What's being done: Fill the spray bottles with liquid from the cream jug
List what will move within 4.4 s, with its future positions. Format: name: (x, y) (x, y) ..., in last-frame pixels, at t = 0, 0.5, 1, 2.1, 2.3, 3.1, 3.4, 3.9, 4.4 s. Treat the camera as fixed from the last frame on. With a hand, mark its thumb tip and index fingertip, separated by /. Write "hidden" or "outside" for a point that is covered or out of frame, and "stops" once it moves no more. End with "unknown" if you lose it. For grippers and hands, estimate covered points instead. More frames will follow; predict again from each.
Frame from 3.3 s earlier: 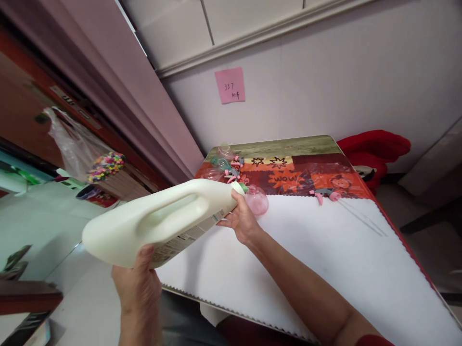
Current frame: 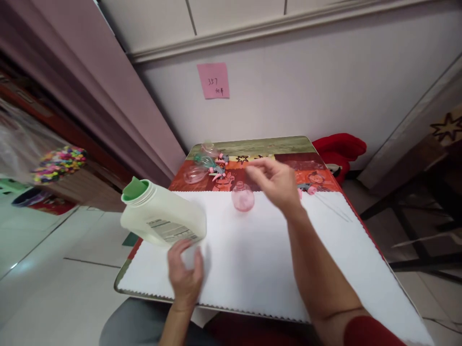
translucent pink bottle: (243, 197) (239, 202) (228, 220) (220, 248) (219, 249) (218, 254) (224, 252) (224, 255) (222, 258)
pink and grey spray head with tube: (305, 189) (306, 191) hidden (216, 193) (224, 221) (229, 218) (237, 210) (238, 213) (245, 222)
left hand: (198, 249)/(186, 244) (256, 213)/(229, 195) (243, 227)/(224, 214) (210, 242)/(229, 229) (206, 242)/(230, 229) (210, 247)/(239, 237) (224, 262)/(231, 231) (220, 252)/(236, 239) (209, 248)/(242, 243)
right hand: (249, 170)/(249, 168) (308, 195)/(315, 194) unknown

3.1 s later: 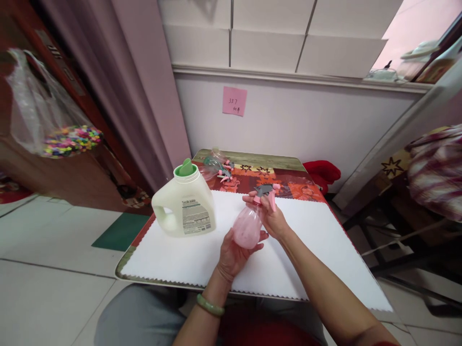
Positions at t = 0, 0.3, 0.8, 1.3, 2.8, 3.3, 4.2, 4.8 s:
pink and grey spray head with tube: (266, 193) (267, 191) (270, 192) (276, 197) (280, 202) (273, 198) (278, 202) (276, 204)
left hand: (234, 225)/(255, 222) (248, 237)/(247, 219) (242, 231)/(251, 224) (234, 226)/(257, 227) (237, 228)/(257, 224) (257, 239)/(238, 217) (241, 229)/(243, 219) (247, 233)/(242, 220)
right hand: (261, 195)/(252, 194) (260, 198)/(257, 196) (264, 198)/(261, 201) (272, 197)/(265, 202) (270, 198)/(263, 208) (262, 196)/(253, 205) (266, 199)/(258, 209) (262, 202)/(257, 205)

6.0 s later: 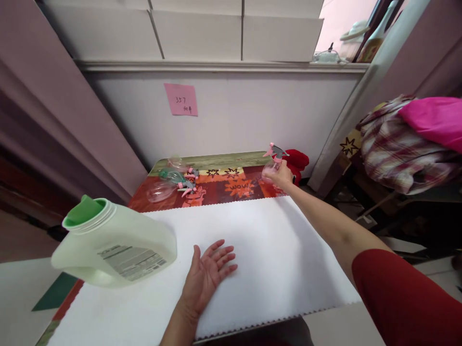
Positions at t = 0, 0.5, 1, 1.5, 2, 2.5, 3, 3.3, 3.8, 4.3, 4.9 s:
translucent pink bottle: (160, 191) (160, 191) (160, 191) (160, 191) (165, 191) (170, 190) (221, 281) (196, 282) (217, 290) (223, 325) (209, 336)
pink and grey spray head with tube: (187, 186) (187, 186) (187, 186) (187, 186) (183, 186) (198, 185) (258, 242) (223, 220) (263, 239) (262, 263) (256, 223)
left hand: (201, 243)/(223, 241) (201, 242)/(223, 241) (202, 247)/(222, 247) (202, 251)/(221, 251) (203, 256)/(222, 255) (210, 267)/(217, 253) (207, 286)/(215, 259) (176, 293)/(188, 268) (225, 320)/(221, 297) (194, 289)/(252, 301) (193, 327)/(239, 293)

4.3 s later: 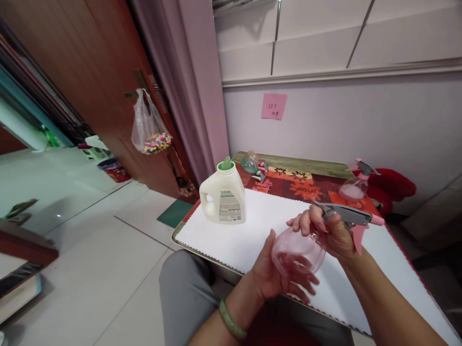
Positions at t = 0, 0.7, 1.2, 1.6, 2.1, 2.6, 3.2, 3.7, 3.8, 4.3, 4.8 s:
cream jug with green spout: (224, 196) (224, 196) (224, 196) (224, 196) (224, 196) (224, 195) (234, 195) (229, 190) (225, 191) (221, 193) (225, 185)
translucent pink bottle: (297, 252) (282, 258) (267, 217) (277, 196) (284, 198) stops
pink and grey spray head with tube: (350, 218) (340, 200) (332, 212) (328, 217) stops
left hand: (270, 231)/(313, 263) (277, 242)/(305, 250) (273, 223)/(261, 207) (286, 204)/(273, 186) (296, 210)/(278, 187) (226, 222)/(216, 216) (208, 207)/(213, 210) (219, 198)/(219, 189) (219, 201)/(218, 191) (220, 200)/(212, 193) (225, 190)/(217, 182)
right hand: (334, 214)/(319, 230) (325, 185)/(324, 209) unknown

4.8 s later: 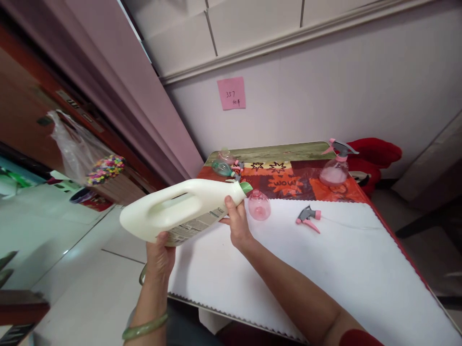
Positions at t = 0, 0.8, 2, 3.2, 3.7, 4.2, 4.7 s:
cream jug with green spout: (184, 210) (183, 206) (178, 203) (169, 207) (168, 207) (166, 208) (163, 208)
left hand: (169, 230)/(164, 216) (170, 222)/(160, 206) (168, 220)/(157, 205) (160, 226)/(144, 205) (158, 227)/(145, 208) (157, 228)/(141, 207) (156, 230)/(137, 209)
right hand: (228, 195)/(230, 189) (232, 195)/(232, 190) (234, 194)/(230, 189) (231, 196)/(225, 191) (230, 196)/(224, 191) stops

